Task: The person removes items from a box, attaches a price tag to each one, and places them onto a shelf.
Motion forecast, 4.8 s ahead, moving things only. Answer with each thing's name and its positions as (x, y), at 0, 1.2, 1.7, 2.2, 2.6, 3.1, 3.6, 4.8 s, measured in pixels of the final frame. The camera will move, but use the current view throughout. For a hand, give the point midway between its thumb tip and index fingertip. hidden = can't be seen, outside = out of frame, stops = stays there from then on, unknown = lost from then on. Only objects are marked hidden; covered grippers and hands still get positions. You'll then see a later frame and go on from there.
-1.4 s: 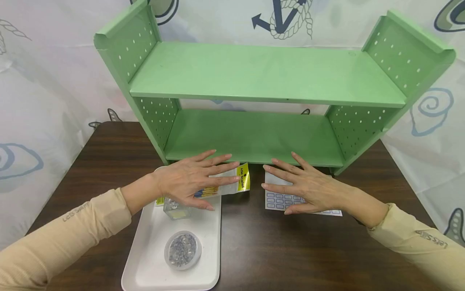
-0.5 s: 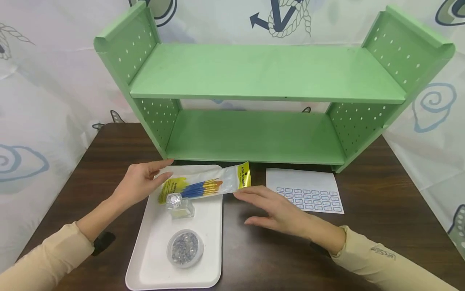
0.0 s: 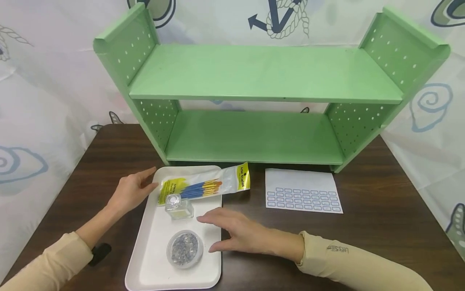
round clear plastic jar of metal tacks: (185, 249) (184, 250) (199, 237) (265, 217) (283, 222) (287, 221) stops
left hand: (150, 176) (150, 178) (150, 178) (151, 178) (150, 178) (151, 178) (151, 178) (146, 166)
right hand: (199, 235) (180, 247) (196, 235) (260, 217) (278, 220) (283, 219) (291, 205) (327, 184)

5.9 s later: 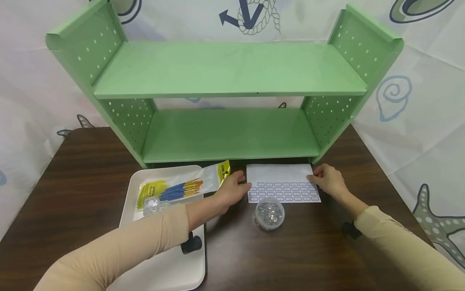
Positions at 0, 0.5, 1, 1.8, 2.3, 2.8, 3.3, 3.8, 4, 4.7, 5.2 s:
white sheet of blue-bordered price labels: (283, 184) (283, 183) (283, 183) (285, 182) (285, 180) (284, 177) stops
left hand: (240, 178) (241, 173) (243, 174) (245, 178) (244, 176) (246, 178) (245, 176) (244, 173) (246, 175) (250, 177) (250, 179)

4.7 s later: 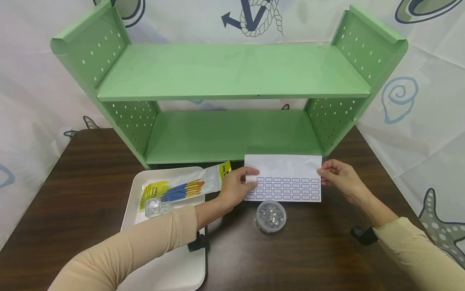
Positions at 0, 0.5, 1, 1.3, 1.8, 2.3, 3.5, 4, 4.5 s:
small blue-bordered price sticker: (260, 179) (260, 179) (259, 178) (259, 178) (260, 178) (258, 183) (253, 184) (265, 188) (268, 194)
left hand: (252, 179) (252, 181) (251, 178) (251, 178) (250, 180) (248, 182) (248, 184) (256, 190) (259, 197)
right hand: (312, 171) (311, 171) (311, 171) (311, 171) (311, 171) (313, 173) (313, 173) (278, 185) (269, 197)

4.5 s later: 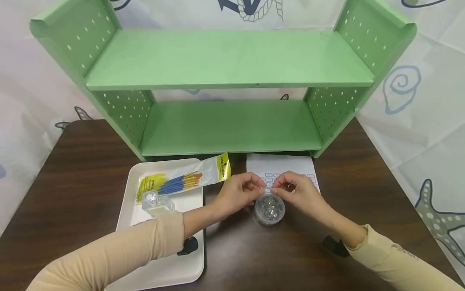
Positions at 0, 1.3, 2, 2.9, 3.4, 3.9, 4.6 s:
round clear plastic jar of metal tacks: (269, 209) (266, 204) (263, 200) stops
small blue-bordered price sticker: (268, 191) (267, 217) (265, 213) stops
left hand: (258, 190) (256, 221) (254, 217) (254, 215) (254, 215) (254, 215) (250, 213)
right hand: (268, 190) (267, 221) (265, 216) (263, 207) (262, 197) stops

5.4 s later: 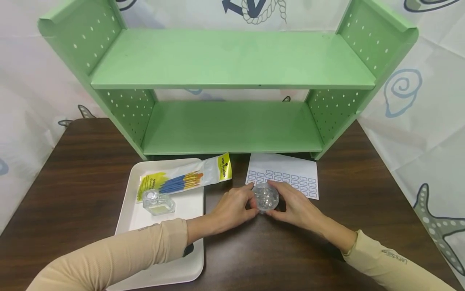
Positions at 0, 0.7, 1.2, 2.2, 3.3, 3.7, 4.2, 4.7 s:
round clear plastic jar of metal tacks: (265, 198) (265, 199) (264, 199) (264, 199) (260, 193) (257, 174) (244, 120) (199, 68)
small blue-bordered price sticker: (262, 211) (262, 212) (262, 212) (262, 212) (258, 206) (258, 190) (245, 138) (196, 78)
left hand: (249, 210) (190, 141) (101, 111) (113, 113) stops
right hand: (262, 196) (262, 196) (262, 196) (262, 197) (258, 191) (257, 174) (246, 119) (201, 64)

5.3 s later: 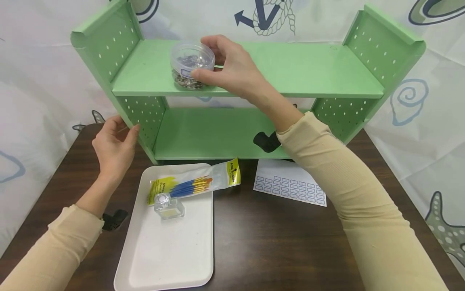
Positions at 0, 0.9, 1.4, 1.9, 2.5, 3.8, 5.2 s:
left hand: (129, 121) (128, 127) (128, 126) (127, 125) (127, 126) (130, 139) (137, 182)
right hand: (192, 60) (188, 66) (187, 63) (186, 63) (188, 62) (211, 135) (166, 202)

